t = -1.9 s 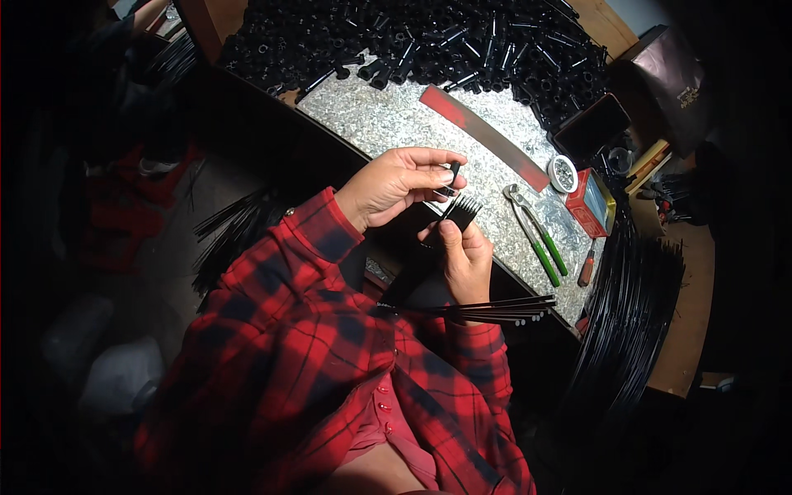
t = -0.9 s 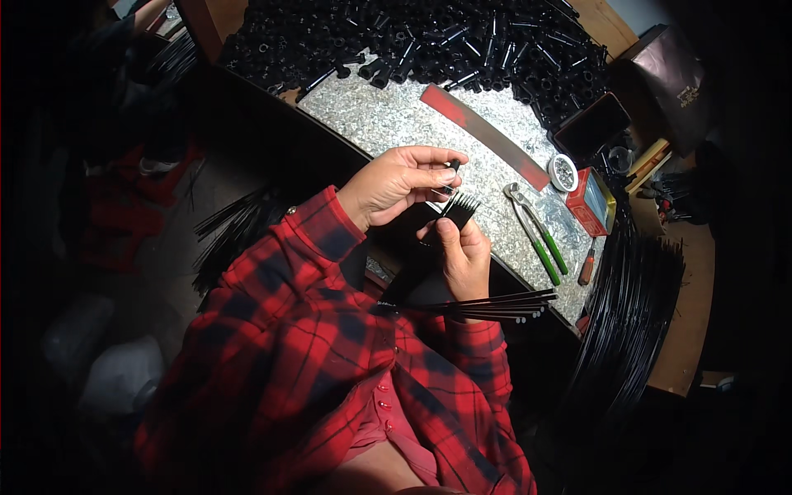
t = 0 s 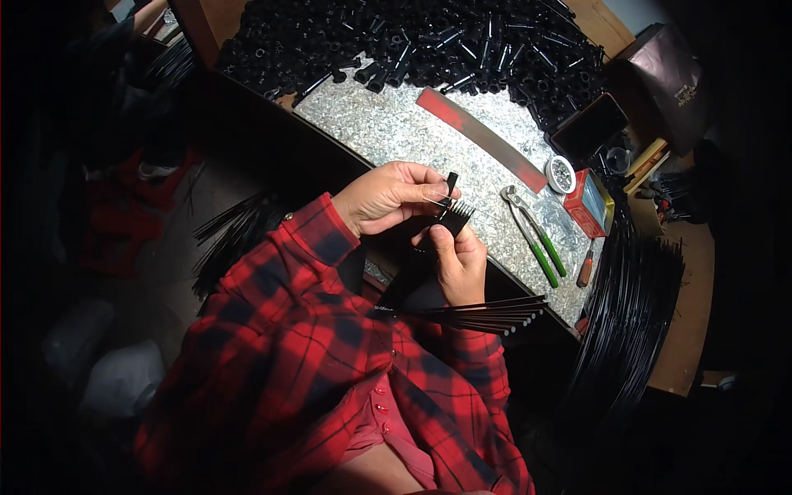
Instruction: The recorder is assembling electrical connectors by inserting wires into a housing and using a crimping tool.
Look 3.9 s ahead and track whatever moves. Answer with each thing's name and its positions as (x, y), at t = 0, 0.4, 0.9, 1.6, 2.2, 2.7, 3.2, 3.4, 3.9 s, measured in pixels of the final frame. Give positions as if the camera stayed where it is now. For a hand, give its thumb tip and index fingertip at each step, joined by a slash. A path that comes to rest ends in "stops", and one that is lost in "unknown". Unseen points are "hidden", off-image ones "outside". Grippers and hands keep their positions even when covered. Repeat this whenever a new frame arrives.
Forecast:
left hand: (438, 192)/(453, 187) (435, 212)/(450, 196) (436, 207)/(451, 195) (440, 220)/(454, 203) (429, 203)/(451, 211) (433, 205)/(457, 209) (438, 205)/(465, 215) (442, 207)/(468, 214) (443, 211)/(468, 212)
right hand: (435, 227)/(426, 226) (434, 228)/(426, 226) (429, 228)/(424, 225) (430, 238)/(426, 243) (427, 235)/(425, 242) (431, 231)/(426, 237) (442, 234)/(437, 249) (439, 237)/(440, 259) (449, 265)/(455, 275)

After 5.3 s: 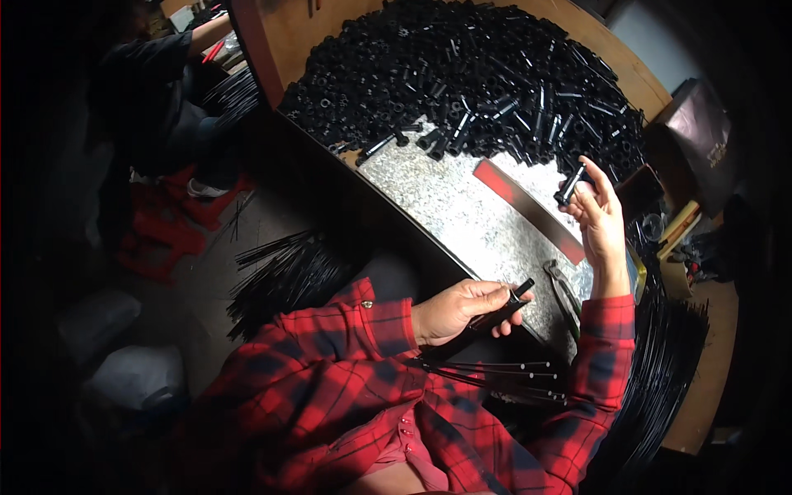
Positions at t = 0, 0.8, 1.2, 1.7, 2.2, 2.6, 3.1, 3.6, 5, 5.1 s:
black umbrella rib and shaft assembly: (468, 332) (473, 337) (468, 338) (475, 345) (472, 345) (471, 342) (473, 327) (475, 328) (466, 310) (466, 311)
black plastic runner sleeve: (570, 186) (554, 262) (534, 274) (547, 281) (538, 287) (535, 284) (528, 274) (525, 277) (506, 254) (504, 255)
left hand: (503, 289)/(526, 296) (508, 299)/(529, 305) (504, 297)/(525, 304) (509, 306)/(524, 326) (509, 308)/(521, 328) (507, 304)/(520, 322) (499, 290)/(520, 298) (499, 294)/(519, 302) (479, 285)/(503, 282) (478, 280)/(505, 281)
right hand: (573, 187)/(576, 164) (567, 263)/(568, 228) (545, 275)/(549, 240) (546, 281)/(567, 251) (534, 289)/(560, 257) (530, 287)/(555, 263) (507, 307)/(519, 279) (510, 314)/(516, 295) (479, 302)/(473, 313) (479, 303)/(472, 314)

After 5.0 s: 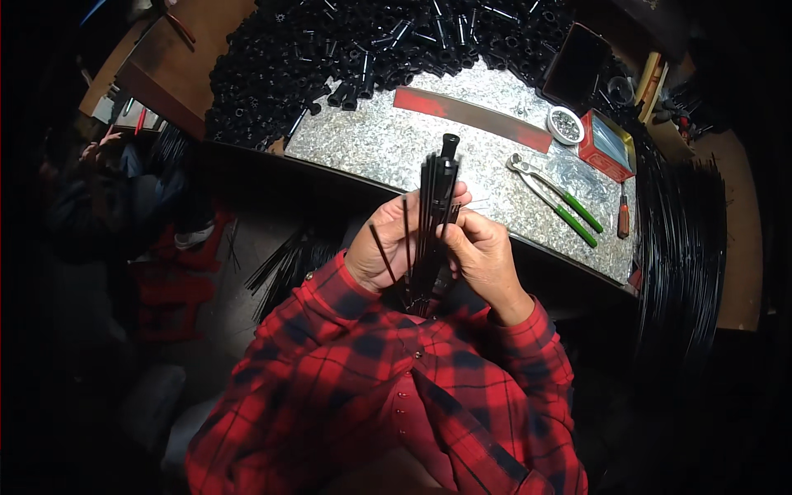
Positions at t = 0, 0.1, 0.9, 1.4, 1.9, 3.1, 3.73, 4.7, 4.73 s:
black umbrella rib and shaft assembly: (428, 241) (426, 242) (428, 253) (431, 229) (393, 224) (366, 224) (352, 227) (377, 219) (378, 217)
black plastic runner sleeve: (447, 167) (443, 168) (438, 189) (438, 146) (399, 133) (339, 145) (320, 161) (368, 173) (367, 173)
left hand: (424, 209)/(457, 197) (419, 204)/(457, 196) (425, 228)/(461, 197) (414, 180)/(447, 158) (402, 184)/(394, 147) (380, 174)/(355, 142) (354, 188)/(344, 171) (399, 202)/(387, 187) (399, 203)/(387, 188)
right hand: (440, 228)/(441, 242) (439, 229)/(440, 243) (436, 239)/(445, 256) (433, 211)/(444, 230) (399, 189)/(412, 201) (361, 185)/(382, 196) (360, 203)/(369, 206) (562, 75)/(615, 79) (560, 72)/(614, 76)

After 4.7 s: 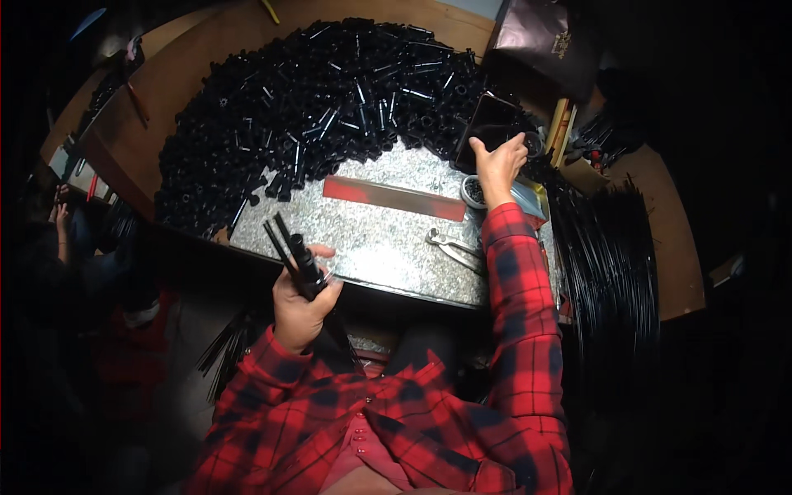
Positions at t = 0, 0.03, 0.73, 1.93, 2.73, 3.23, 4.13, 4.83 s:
black umbrella rib and shaft assembly: (318, 301) (319, 299) (322, 297) (309, 304) (322, 298) (327, 301) (324, 321) (298, 296)
black plastic runner sleeve: (306, 261) (305, 260) (310, 273) (288, 270) (314, 262) (321, 263) (317, 294) (280, 265)
green-handled pincers: (464, 252) (464, 252) (464, 252) (464, 251) (432, 264) (401, 283) (397, 349) (419, 306)
left hand: (335, 284)/(323, 272) (335, 284)/(323, 273) (342, 282)/(335, 281) (324, 278)/(322, 277) (363, 302)/(334, 269) (374, 308)/(341, 259) (357, 349)/(355, 307) (334, 306)/(311, 233)
right hand: (473, 140)/(523, 133) (471, 138)/(522, 131) (465, 127)/(517, 121) (486, 275)/(497, 268) (465, 280)/(476, 272) (445, 280)/(454, 264) (424, 393)/(417, 378) (442, 322)/(444, 331)

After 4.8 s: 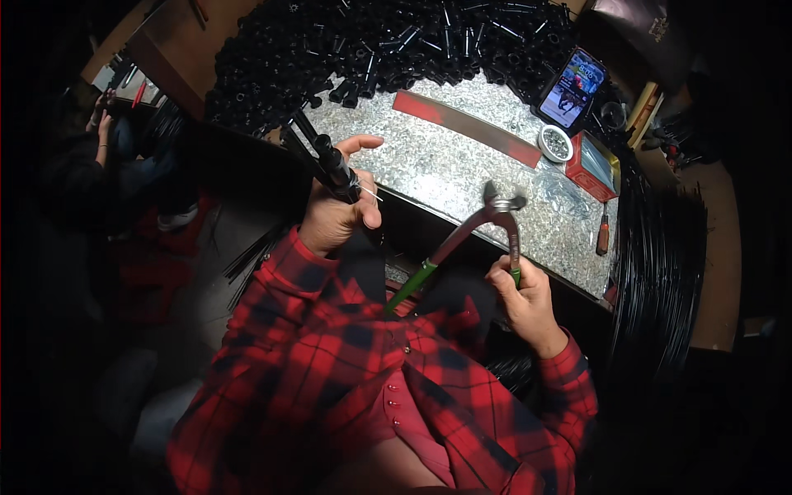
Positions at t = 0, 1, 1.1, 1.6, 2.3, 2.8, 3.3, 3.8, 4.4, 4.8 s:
black umbrella rib and shaft assembly: (348, 204) (358, 224) (358, 224) (371, 230) (368, 231) (365, 230) (367, 224) (368, 217) (375, 232) (371, 225)
black plastic runner sleeve: (335, 167) (359, 184) (359, 183) (377, 193) (373, 201) (371, 201) (376, 189) (376, 185) (383, 201) (375, 190)
green-handled pincers: (476, 245) (555, 227) (494, 231) (451, 240) (434, 261) (444, 258) (443, 267) (444, 263) (455, 249) (445, 255)
left hand: (387, 221)/(376, 142) (387, 259)/(398, 164) (387, 259)/(400, 165) (414, 268)/(404, 172) (404, 273)/(406, 213) (405, 273)/(405, 224) (412, 266)/(405, 219) (407, 266)/(407, 212) (406, 278)/(413, 196) (396, 268)/(403, 192)
right hand: (495, 270)/(494, 280) (516, 268)/(521, 265) (500, 261)/(511, 255) (479, 257)/(485, 237) (465, 300)/(462, 274) (462, 284)/(471, 268) (461, 295)/(467, 281) (466, 306)/(467, 281) (480, 279)/(479, 253) (460, 298)/(461, 286)

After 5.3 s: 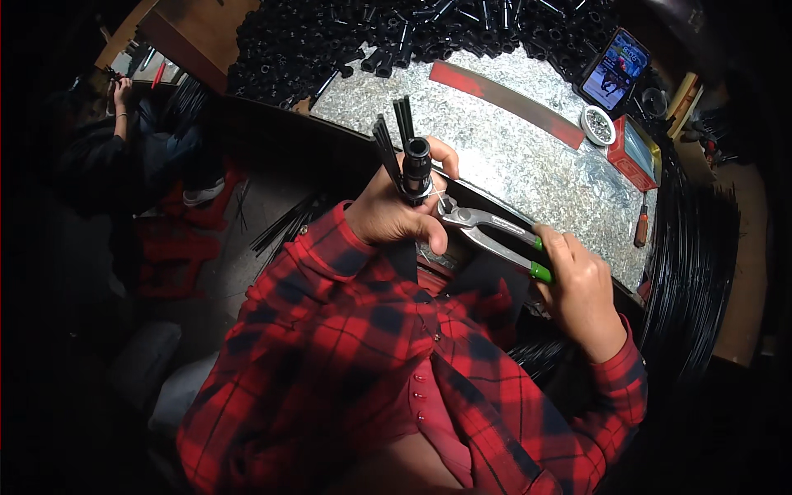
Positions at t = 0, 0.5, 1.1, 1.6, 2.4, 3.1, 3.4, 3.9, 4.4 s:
black umbrella rib and shaft assembly: (408, 205) (429, 209) (383, 182) (380, 198) (414, 201) (427, 242) (417, 213) (423, 208) (437, 221)
black plastic runner sleeve: (417, 167) (444, 179) (382, 141) (380, 159) (421, 165) (440, 229) (429, 190) (440, 186) (455, 199)
green-handled pincers: (499, 236) (505, 240) (518, 240) (532, 201) (521, 217) (499, 303) (510, 249) stops
left hand: (434, 255)/(440, 177) (466, 266)/(442, 188) (375, 186)/(414, 168) (406, 222)/(404, 183) (465, 240)/(432, 193) (444, 296)/(474, 236) (460, 263)/(475, 209) (452, 270)/(475, 207) (471, 279)/(486, 210)
right hand: (538, 274)/(538, 238) (552, 264)/(558, 218) (507, 283)/(526, 260) (570, 225)/(585, 227) (581, 235)/(589, 237) (517, 367)/(518, 339) (536, 301)/(549, 279) (528, 321)/(529, 302) (540, 284)/(545, 244)

